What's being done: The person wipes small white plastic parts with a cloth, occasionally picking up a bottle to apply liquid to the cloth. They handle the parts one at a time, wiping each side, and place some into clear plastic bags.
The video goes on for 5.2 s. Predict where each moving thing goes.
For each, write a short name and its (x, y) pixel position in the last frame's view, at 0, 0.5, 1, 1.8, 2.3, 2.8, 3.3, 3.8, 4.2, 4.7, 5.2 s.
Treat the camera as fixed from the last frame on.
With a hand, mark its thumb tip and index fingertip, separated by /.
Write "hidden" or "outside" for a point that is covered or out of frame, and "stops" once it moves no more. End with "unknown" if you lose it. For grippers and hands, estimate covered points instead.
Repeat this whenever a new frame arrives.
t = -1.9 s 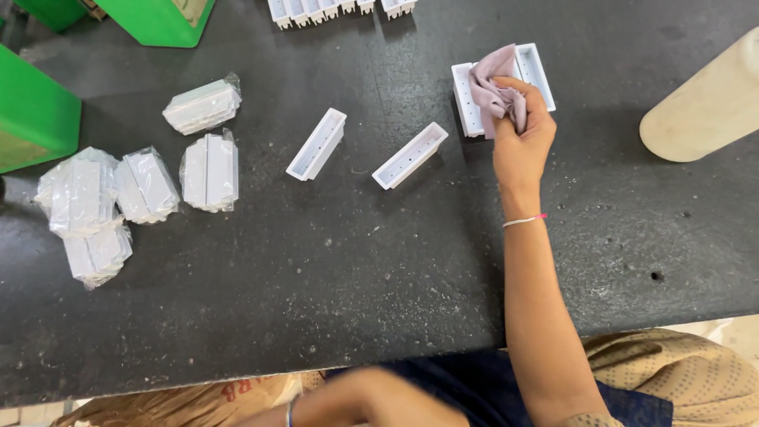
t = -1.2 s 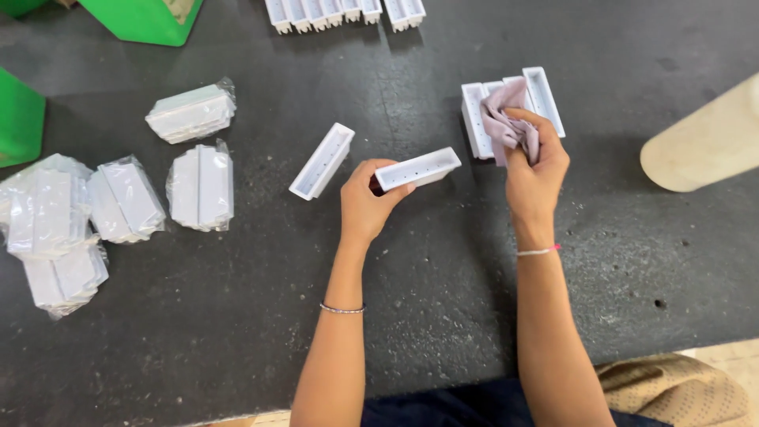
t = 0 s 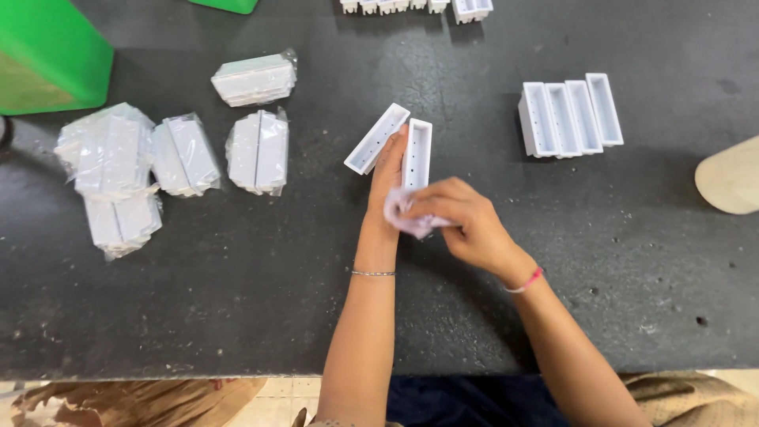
lilac cloth: (413, 213) (503, 140) (441, 225) (458, 231) (439, 216) (462, 279) (481, 228) (421, 203) (425, 187) (441, 211) outside
white rectangular plastic part: (416, 164) (430, 171) (442, 168) (455, 169) (464, 171) (455, 172) (488, 165) (426, 151) (430, 135) (430, 147) (412, 149)
white rectangular plastic part: (377, 139) (377, 139) (377, 139) (377, 139) (377, 139) (377, 139) (377, 139) (391, 139) (397, 136) (399, 137) (391, 139)
left hand: (399, 128)/(411, 135) (419, 132)/(436, 146) (427, 128)/(442, 142) (442, 126)/(458, 136) (454, 129)/(465, 138) (441, 128)/(459, 143) (473, 136)/(473, 134) (384, 127)/(394, 120) (395, 139)/(399, 116) (391, 145)/(391, 120) (418, 166)/(392, 129)
right hand: (441, 221)/(410, 212) (506, 166)/(503, 138) (470, 241)/(441, 219) (499, 243)/(463, 224) (476, 235)/(441, 216) (498, 292)/(462, 256) (497, 234)/(487, 202) (442, 209)/(425, 181) (444, 192)/(425, 167) (460, 224)/(445, 190) outside

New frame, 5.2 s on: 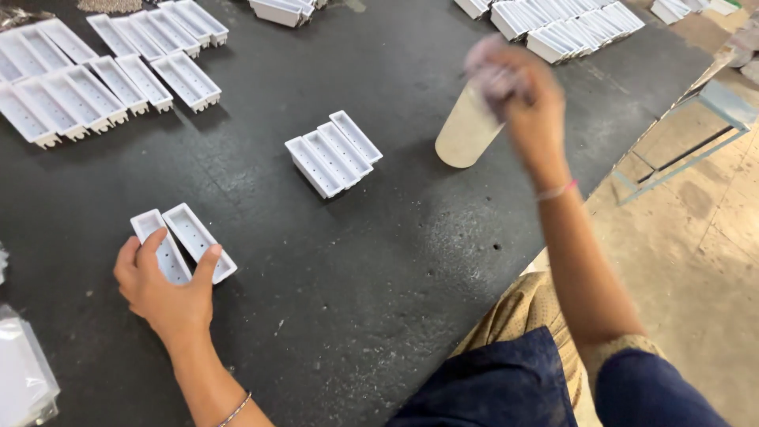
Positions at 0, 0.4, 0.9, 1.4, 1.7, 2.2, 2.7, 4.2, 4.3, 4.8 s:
lilac cloth: (495, 74) (493, 62) (488, 59) (500, 66) (505, 72) (498, 168) (511, 57) (351, 178) (336, 180) (321, 202)
translucent plastic bottle: (472, 123) (468, 119) (472, 118) (477, 115) (473, 124) (503, 104) (480, 119) (451, 141) stops
white rectangular plastic part: (199, 242) (193, 243) (178, 250) stops
white rectangular plastic part: (161, 248) (148, 248) (149, 249) (140, 261) stops
white rectangular plastic part: (312, 167) (312, 167) (312, 167) (312, 167) (312, 167) (312, 167) (312, 167) (277, 246) (275, 247) (275, 252)
left hand: (218, 252)/(164, 233) (173, 247)/(140, 244) (157, 246)/(135, 241) (190, 239)/(175, 231) (291, 222)/(284, 208) (271, 238)/(260, 223) (283, 229)/(273, 218) (248, 216)/(277, 214) (246, 216)/(272, 210) (253, 229)/(267, 219)
right hand: (502, 92)/(498, 60) (507, 78)/(491, 67) (483, 65)/(482, 59) (487, 68)/(496, 71) (493, 75)/(503, 77) (501, 127)/(501, 139) (503, 60)/(510, 55) (359, 142)/(345, 161) (346, 151)/(326, 170) (335, 189)/(315, 202)

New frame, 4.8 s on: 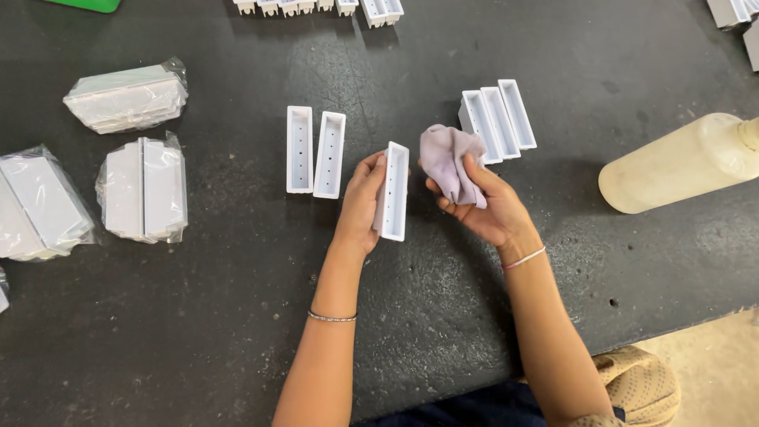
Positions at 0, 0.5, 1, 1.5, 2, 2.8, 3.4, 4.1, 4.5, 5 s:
lilac cloth: (453, 164) (437, 170) (417, 155) (427, 167) (419, 138) (399, 135) (401, 144) (406, 219) (470, 196) (432, 243)
white rectangular plastic part: (394, 191) (402, 203) (395, 210) (388, 214) (400, 207) (409, 200) (407, 200) (400, 179) (409, 182) (427, 184)
left hand: (379, 159)/(393, 156) (412, 169)/(411, 152) (415, 179)/(415, 153) (389, 169)/(415, 156) (392, 167)/(404, 168) (401, 160)/(412, 157) (398, 155)/(411, 154) (376, 148)/(395, 154) (390, 148)/(408, 153) (407, 148)/(415, 133)
right hand: (474, 157)/(446, 161) (460, 162)/(462, 149) (441, 167)/(449, 135) (454, 155)/(423, 141) (425, 179)/(434, 152) (428, 170)/(407, 149) (425, 175)/(405, 154) (427, 247)/(408, 229) (473, 216)/(473, 204) (443, 245)/(438, 222)

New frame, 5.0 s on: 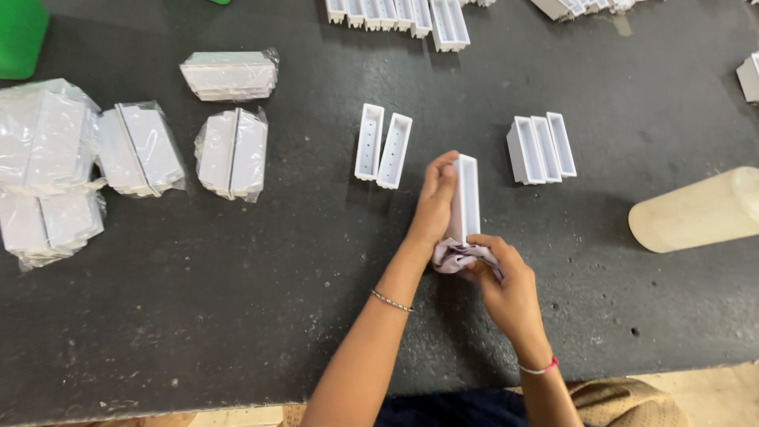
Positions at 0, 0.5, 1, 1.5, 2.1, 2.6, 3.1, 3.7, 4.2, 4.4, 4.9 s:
lilac cloth: (463, 257) (441, 206) (510, 168) (575, 164) (566, 166) (560, 173) (558, 185) (549, 189) stops
white rectangular plastic part: (395, 151) (395, 151) (397, 145) (382, 142) (363, 137) (419, 102) (460, 50) (439, 22) stops
white rectangular plastic part: (369, 141) (369, 141) (373, 132) (357, 133) (345, 125) (406, 86) (446, 39) (421, 22) stops
white rectangular plastic part: (466, 202) (434, 160) (417, 153) (396, 152) (372, 148) (423, 115) (467, 61) (449, 23) stops
left hand: (451, 166)/(458, 154) (423, 150)/(423, 144) (401, 152)/(384, 128) (404, 176)/(377, 138) (373, 183)/(358, 138) (412, 144)/(410, 107) (467, 84)/(455, 51) (467, 42)/(432, 7) (469, 58)/(442, 14) (474, 55)/(446, 12) (463, 53)/(455, 9)
right hand: (473, 261)/(471, 238) (443, 207)/(442, 185) (518, 178)/(520, 157) (576, 172)/(591, 165) (568, 169)/(580, 167) (561, 177)/(573, 174) (561, 188)/(572, 186) (550, 194)/(560, 189) stops

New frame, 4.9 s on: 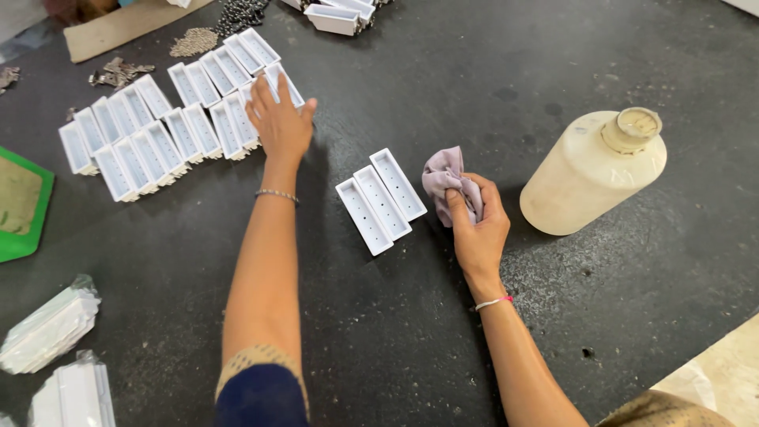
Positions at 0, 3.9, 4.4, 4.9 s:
lilac cloth: (449, 184) (434, 146) (436, 141) (436, 139)
white rectangular plastic part: (286, 88) (267, 88) stops
right hand: (452, 189)/(462, 177) (431, 130)/(416, 132) (443, 129)/(426, 129) (446, 132)/(429, 130)

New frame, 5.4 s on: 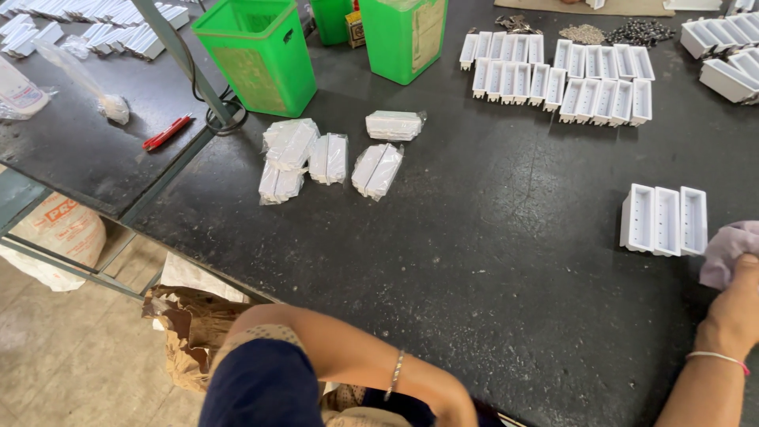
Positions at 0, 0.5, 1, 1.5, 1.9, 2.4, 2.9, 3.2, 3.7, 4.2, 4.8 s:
lilac cloth: (729, 251) (741, 250) (750, 258) (745, 262) (726, 261) (615, 268) (638, 264) (626, 271) (633, 277) (664, 270) (563, 245)
white rectangular plastic part: (639, 217) (639, 217) (639, 217) (584, 217) (527, 215) (577, 252) (590, 252) (591, 257) (588, 261) (587, 253) (567, 245)
left hand: outside outside (604, 238)/(587, 222) (573, 221)/(565, 223) (512, 205)/(526, 207) (582, 231)/(599, 243) (602, 229)/(620, 250) (601, 234)/(617, 250) (596, 235)/(611, 253) (583, 233)/(603, 230) (568, 225)/(579, 217)
right hand: (746, 260)/(731, 248) (749, 257)/(754, 247) outside (755, 265)/outside outside/(742, 251) (614, 270)/(622, 266) (625, 271)/(679, 241) (621, 274)/(634, 249) (646, 273)/(652, 262) (673, 267)/(673, 250) (575, 263)/(564, 240)

